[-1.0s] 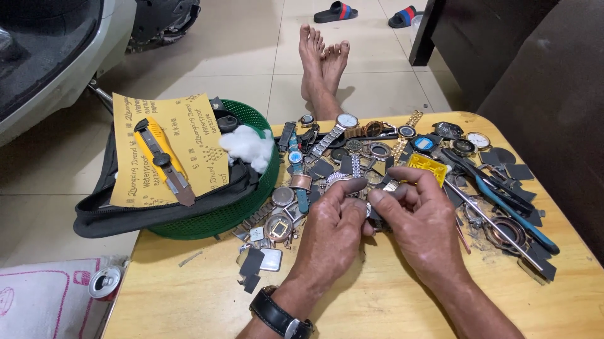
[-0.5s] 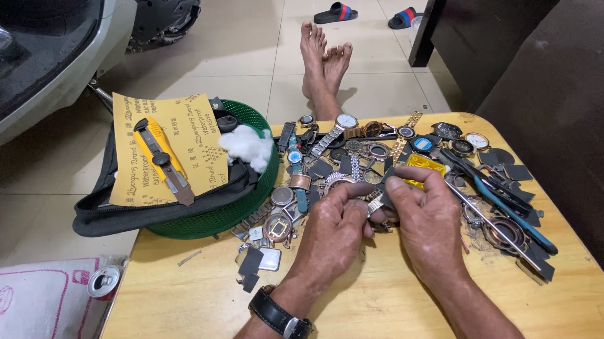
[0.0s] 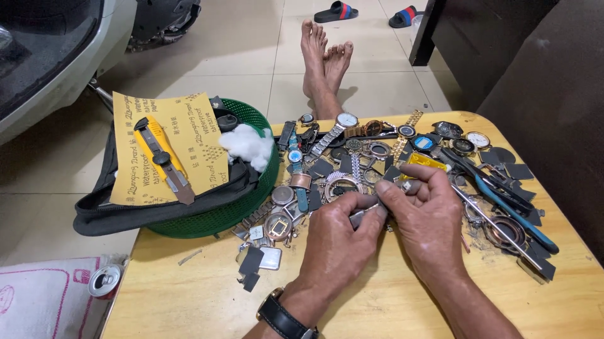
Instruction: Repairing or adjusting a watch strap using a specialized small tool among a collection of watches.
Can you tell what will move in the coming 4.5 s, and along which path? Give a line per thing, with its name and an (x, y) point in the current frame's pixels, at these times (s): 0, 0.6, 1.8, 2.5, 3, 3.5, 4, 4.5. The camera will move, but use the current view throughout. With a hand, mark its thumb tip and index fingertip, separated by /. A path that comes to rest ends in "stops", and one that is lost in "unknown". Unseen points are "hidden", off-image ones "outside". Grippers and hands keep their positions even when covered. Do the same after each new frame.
small dark sandpaper piece: (389, 180) (392, 183) (382, 192) (376, 197) (382, 189) (378, 196) (385, 185) (380, 197)
left hand: (381, 214)/(383, 210) (376, 215)/(381, 214) (374, 211)/(377, 216) (368, 208)/(376, 210) (371, 209)/(378, 212) (374, 214)/(376, 216) (372, 212)/(380, 216) (364, 200)/(377, 209)
right hand: (386, 191)/(404, 168) (389, 193)/(395, 174) (383, 196)/(392, 174) (375, 196)/(382, 177) (388, 187)/(393, 174) (386, 189)/(394, 176) (391, 188)/(401, 176) (388, 190)/(386, 175)

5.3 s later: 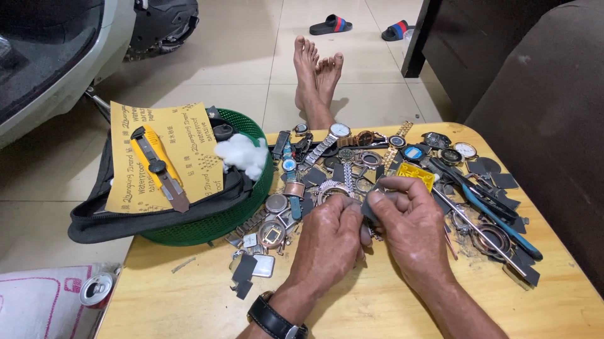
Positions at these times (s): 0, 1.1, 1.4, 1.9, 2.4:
left hand: (361, 210)/(368, 223) (369, 222)/(369, 228) stops
right hand: (375, 203)/(382, 181) (378, 196)/(380, 186) (384, 193)/(387, 184) (373, 201)/(384, 181) (376, 203)/(387, 179)

